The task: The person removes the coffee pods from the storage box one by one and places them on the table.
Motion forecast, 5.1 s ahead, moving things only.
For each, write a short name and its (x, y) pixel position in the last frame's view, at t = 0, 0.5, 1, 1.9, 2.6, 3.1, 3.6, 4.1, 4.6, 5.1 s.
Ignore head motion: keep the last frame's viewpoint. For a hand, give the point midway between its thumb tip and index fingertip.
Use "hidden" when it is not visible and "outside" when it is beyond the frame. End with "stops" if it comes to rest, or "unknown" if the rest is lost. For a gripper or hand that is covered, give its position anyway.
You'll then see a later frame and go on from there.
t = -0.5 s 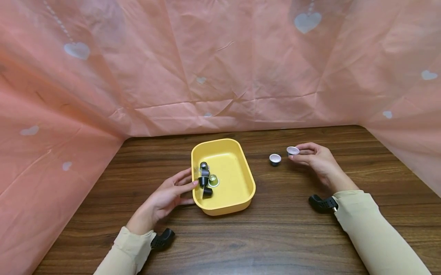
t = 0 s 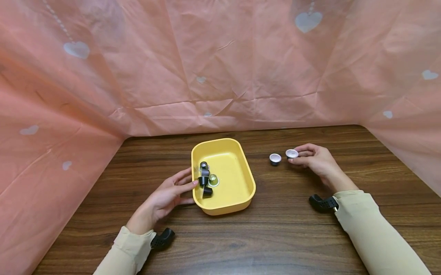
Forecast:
right hand: (294, 156) (296, 159) (294, 158) (285, 155) (284, 154) (287, 155) (292, 157) stops

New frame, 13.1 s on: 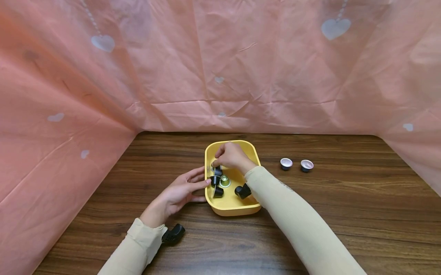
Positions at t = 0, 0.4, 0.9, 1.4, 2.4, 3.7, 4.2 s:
right hand: (218, 163) (218, 163) (219, 162) (220, 161) (225, 158) (220, 162) unknown

